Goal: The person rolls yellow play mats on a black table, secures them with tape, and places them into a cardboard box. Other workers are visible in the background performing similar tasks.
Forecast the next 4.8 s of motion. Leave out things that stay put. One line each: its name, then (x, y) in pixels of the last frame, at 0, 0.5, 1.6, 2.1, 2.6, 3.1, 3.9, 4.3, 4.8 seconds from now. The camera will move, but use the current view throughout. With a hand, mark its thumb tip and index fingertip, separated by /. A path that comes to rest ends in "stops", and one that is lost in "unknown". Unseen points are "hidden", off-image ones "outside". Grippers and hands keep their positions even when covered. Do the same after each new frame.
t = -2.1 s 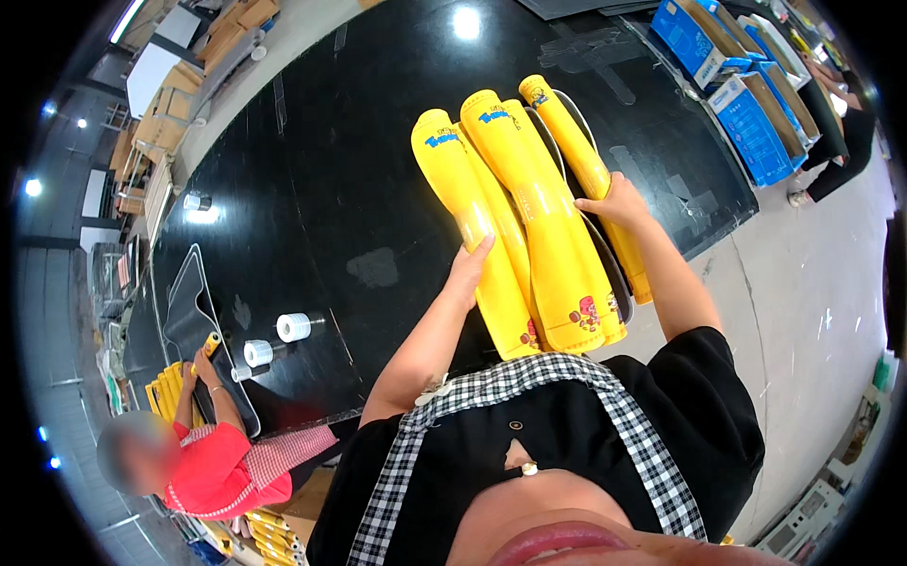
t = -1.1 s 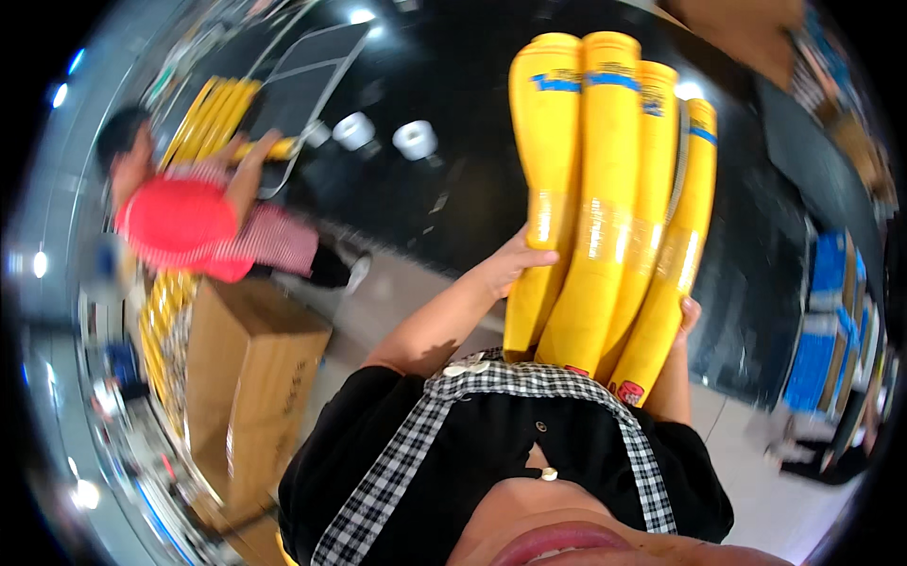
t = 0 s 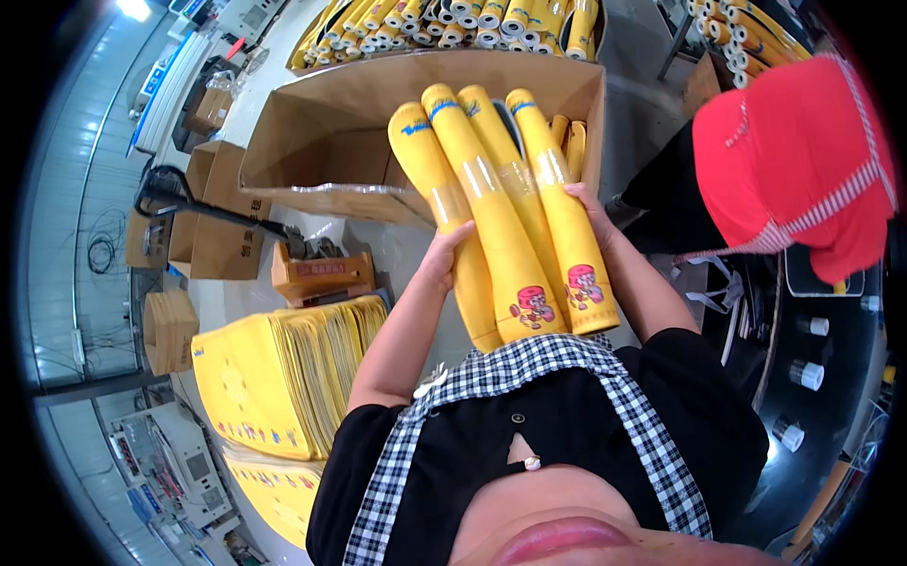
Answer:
bundle of rolled yellow mats: (503, 212) (494, 208) (552, 183) stops
white tape roll: (791, 437) (791, 437) (791, 437) (791, 437) (791, 437) (791, 437) (791, 437) (791, 437) (826, 401)
left hand: (472, 225)/(478, 215) (465, 189)/(478, 203) (553, 240)/(550, 225) (623, 305)/(630, 300) (686, 292)/(699, 287) (709, 355)/(712, 355) (706, 376)/(704, 369) (710, 380)/(708, 370) (749, 352)/(760, 338)
right hand: (565, 189)/(534, 198) (536, 172)/(515, 188) (620, 293)/(619, 293) (648, 378)/(648, 381) (671, 385)/(671, 386) (735, 408)/(735, 407) (765, 395)/(783, 399) (773, 375)/(790, 374) (776, 367)/(786, 368)

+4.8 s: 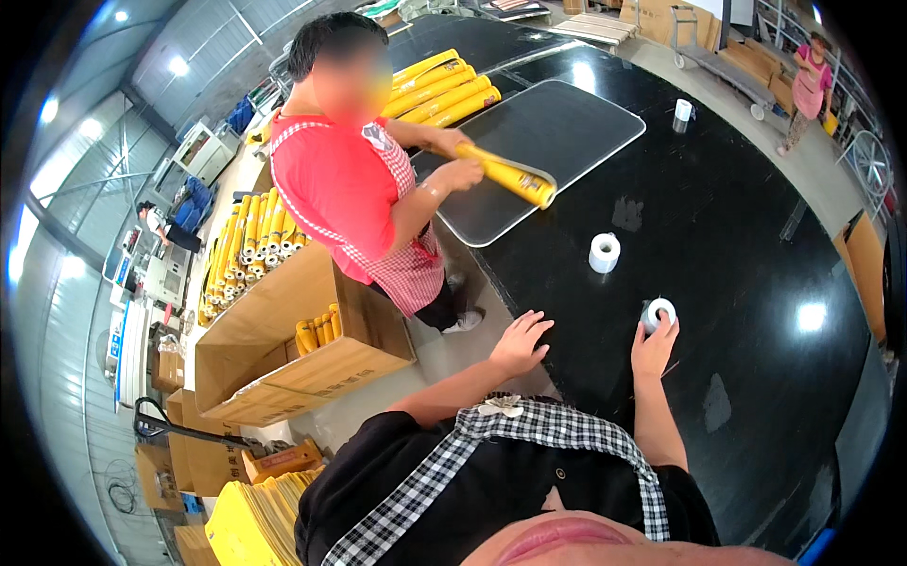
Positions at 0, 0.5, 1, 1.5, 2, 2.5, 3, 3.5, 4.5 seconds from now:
white tape roll: (659, 317) (660, 308) (661, 294) (616, 211) (627, 211) (626, 216) (608, 221) (593, 223) (687, 453)
white tape roll: (604, 252) (604, 252) (604, 252) (604, 252) (615, 230) (615, 235) (603, 240) (592, 244) (668, 448)
left hand: (545, 350)/(549, 322) (556, 307)/(550, 282) (553, 312)/(551, 289) (553, 313)/(551, 288) (552, 310)/(550, 286) (553, 309)/(550, 284) (556, 308)/(553, 285) (563, 310)/(558, 286) (529, 276)/(526, 258)
right hand: (644, 324)/(664, 310) (641, 327)/(662, 314) (637, 326)/(663, 312) (592, 255)/(623, 224) (585, 254)/(613, 231) (581, 258)/(614, 231) (583, 257)/(616, 234) (591, 257)/(625, 237) (652, 428)/(686, 447)

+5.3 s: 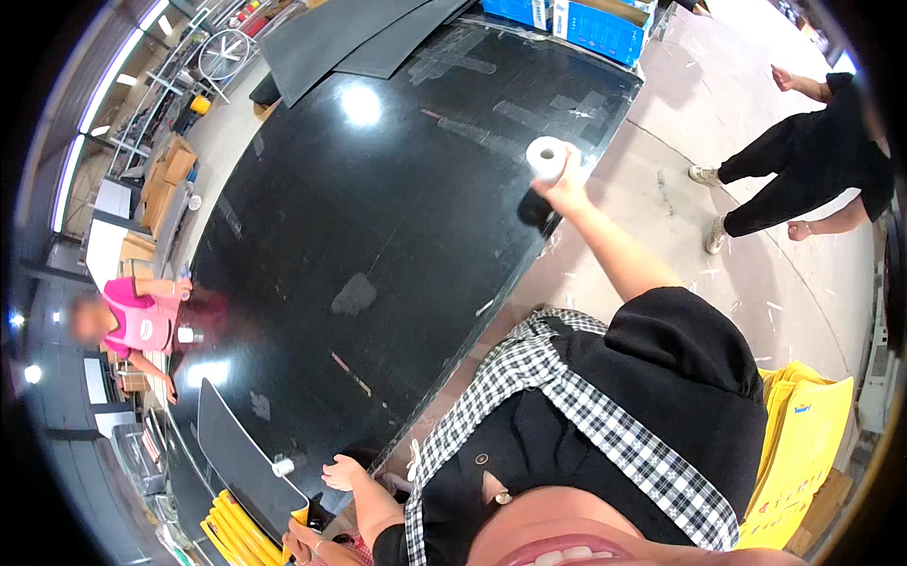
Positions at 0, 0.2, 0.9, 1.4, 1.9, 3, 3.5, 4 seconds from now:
white tape roll: (547, 156) (608, 102) (614, 106) hidden hidden (554, 195) (554, 195) hidden
white tape roll: (546, 174) (596, 129) (624, 126) hidden hidden (537, 240) (537, 240) hidden
left hand: (334, 456)/(325, 461) (353, 435)/(337, 439) (371, 428)/(344, 434) (379, 416)/(352, 417) (459, 529)/(458, 525) (422, 523)/(423, 521) (330, 507)/(315, 509) (329, 495)/(313, 499)
right hand: (533, 183)/(562, 145) (578, 132)/(616, 111) (590, 132)/(634, 122) (420, 356)/(414, 356) (368, 445)/(360, 445) (373, 482)/(356, 474) (379, 482)/(362, 476) (379, 477)/(364, 474)

